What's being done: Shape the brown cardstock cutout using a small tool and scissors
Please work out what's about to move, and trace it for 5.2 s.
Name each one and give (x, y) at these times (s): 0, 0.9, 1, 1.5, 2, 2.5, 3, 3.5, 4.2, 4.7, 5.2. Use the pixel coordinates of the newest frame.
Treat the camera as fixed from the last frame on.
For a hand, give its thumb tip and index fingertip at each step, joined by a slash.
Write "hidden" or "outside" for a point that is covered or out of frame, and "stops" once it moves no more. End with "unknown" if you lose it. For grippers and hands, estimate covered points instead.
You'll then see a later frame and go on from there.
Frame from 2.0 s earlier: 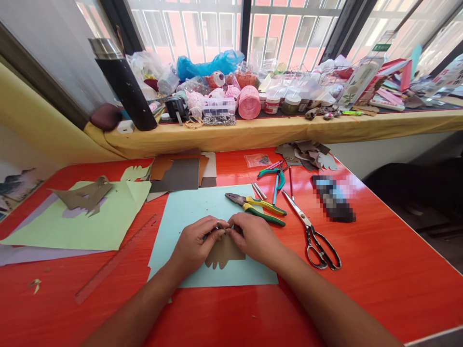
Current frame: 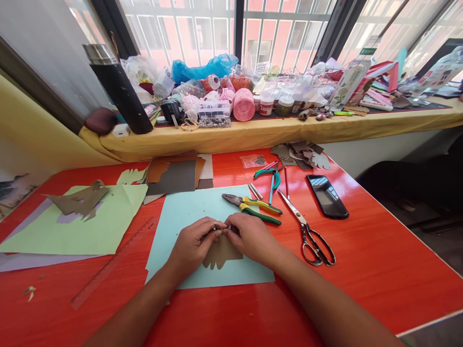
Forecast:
yellow and green pliers: (249, 205) (249, 205) (249, 205) (249, 205) (246, 208) (247, 206) (251, 255) (228, 236) (229, 228) (221, 223) (234, 219)
left hand: (217, 230)/(226, 229) (216, 229)/(223, 234) (216, 229)/(222, 236) (216, 229)/(223, 237) (216, 229)/(223, 239) (216, 230)/(223, 238) (217, 231)/(225, 237) (218, 231)/(227, 236) (218, 231)/(226, 238) stops
right hand: (228, 231)/(227, 233) (227, 231)/(226, 233) (226, 229)/(227, 233) (233, 217)/(229, 217) (249, 216)/(246, 201) (245, 209)/(245, 199) (252, 241)/(242, 244) (234, 244)/(221, 216) (233, 237)/(222, 207) (226, 230)/(207, 195) (236, 228)/(223, 198)

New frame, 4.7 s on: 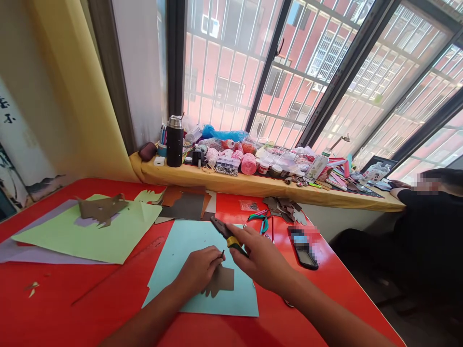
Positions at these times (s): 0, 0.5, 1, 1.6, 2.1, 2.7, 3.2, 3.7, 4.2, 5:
brown cardstock cutout: (219, 280) (219, 280) (219, 280) (219, 280) (214, 274) (212, 275) (212, 273) (216, 270) (218, 263) (221, 265)
yellow and green pliers: (233, 242) (237, 243) (235, 230) (238, 249) (242, 242) stops
thin metal punch tool: (222, 254) (222, 253) (222, 254) (220, 252) (212, 246) stops
left hand: (219, 256)/(222, 265) (219, 257)/(223, 265) (219, 256)/(224, 265) (218, 256)/(221, 266) (216, 248)/(216, 255) (213, 246)/(213, 246) (205, 249)/(212, 249) (216, 256)/(218, 259) (220, 250)/(216, 253) (220, 257)/(221, 262)
right hand: (234, 249)/(225, 222) (237, 251)/(231, 227) (234, 240)/(228, 214) (240, 255)/(233, 236) (221, 259)/(220, 257) (222, 262)/(219, 263) (223, 261)/(220, 264) (226, 258)/(223, 262) (228, 254)/(227, 252) (226, 259)/(225, 263)

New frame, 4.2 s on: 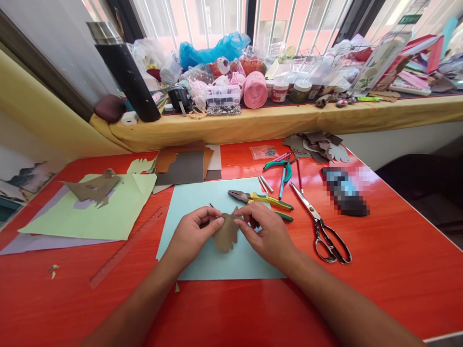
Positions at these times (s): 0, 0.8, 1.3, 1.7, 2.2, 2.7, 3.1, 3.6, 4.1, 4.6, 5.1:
brown cardstock cutout: (227, 231) (231, 232) (234, 241) (231, 239) (232, 237) (234, 238) (232, 239) (231, 232) (228, 231) (228, 232) (224, 230)
large black-handled scissors: (318, 221) (318, 221) (318, 221) (318, 221) (318, 221) (318, 221) (318, 221) (318, 221) (317, 224) (316, 223) (324, 230)
left hand: (226, 218)/(223, 219) (227, 226)/(231, 230) (234, 226)/(232, 227) (231, 221)/(230, 226) (230, 230)/(235, 232) (232, 223)/(232, 227) (231, 228)/(233, 231) (227, 221)/(225, 225) (224, 221)/(223, 223) (223, 221)/(223, 223) (220, 217)/(220, 222)
right hand: (238, 220)/(236, 219) (237, 225)/(235, 231) (237, 228)/(235, 227) (236, 226)/(234, 228) (237, 229)/(237, 230) (237, 226)/(238, 228) (237, 229)/(238, 230) (251, 214)/(248, 214) (330, 243)/(326, 234) (328, 249)/(321, 237) (337, 245)/(327, 230)

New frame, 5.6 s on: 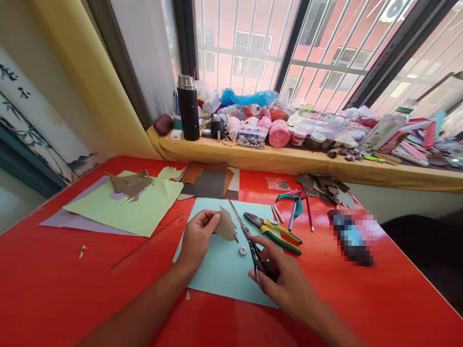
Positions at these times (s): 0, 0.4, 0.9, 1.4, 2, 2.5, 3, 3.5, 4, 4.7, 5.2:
brown cardstock cutout: (225, 226) (219, 223) (221, 222) (221, 223) (216, 225) (217, 223) (216, 227) (213, 228) (218, 217) (222, 213) (222, 212)
large black-handled scissors: (250, 241) (239, 243) (239, 245) (241, 246) (239, 251) (240, 249) stops
left hand: (222, 213)/(219, 217) (217, 209)/(216, 213) (217, 210)/(216, 212) (217, 209)/(217, 212) (215, 208)/(214, 210) (215, 204)/(219, 212) (214, 207)/(218, 213) (214, 208)/(213, 214) (215, 205)/(212, 208) stops
right hand: (251, 271)/(248, 240) (244, 274)/(239, 245) (247, 278)/(238, 248) (250, 276)/(238, 249) (241, 270)/(236, 251) (248, 277)/(238, 252) (255, 276)/(239, 251) stops

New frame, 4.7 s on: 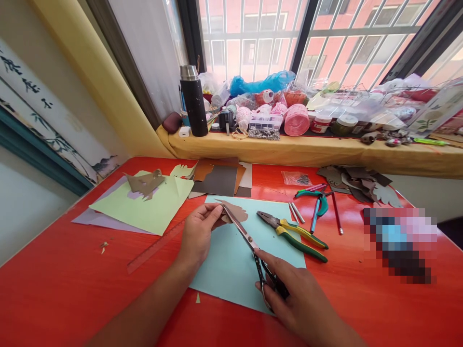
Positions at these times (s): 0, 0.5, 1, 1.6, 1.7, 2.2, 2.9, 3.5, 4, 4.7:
brown cardstock cutout: (231, 213) (231, 212) (227, 214) (226, 217) (225, 217) (224, 218) (229, 222) (228, 224) (232, 221) (239, 239)
large black-handled scissors: (254, 250) (254, 248) (254, 248) (254, 251) (253, 252) (251, 255) (255, 251) (255, 251) (263, 244) (285, 240)
left hand: (223, 205)/(223, 207) (223, 205)/(223, 208) (224, 206)/(224, 209) (224, 206)/(225, 208) (223, 206)/(224, 208) (223, 205)/(223, 207) (226, 207)/(227, 211) (226, 208)/(227, 211) (229, 209)/(228, 215) (240, 219)/(236, 224)
right hand: (267, 283)/(252, 252) (267, 283)/(252, 253) (267, 281)/(252, 252) (264, 285)/(250, 254) (262, 286)/(249, 255) (259, 287)/(249, 257) (265, 286)/(251, 256) (270, 289)/(252, 258) (267, 273)/(259, 244) (282, 251)/(281, 227)

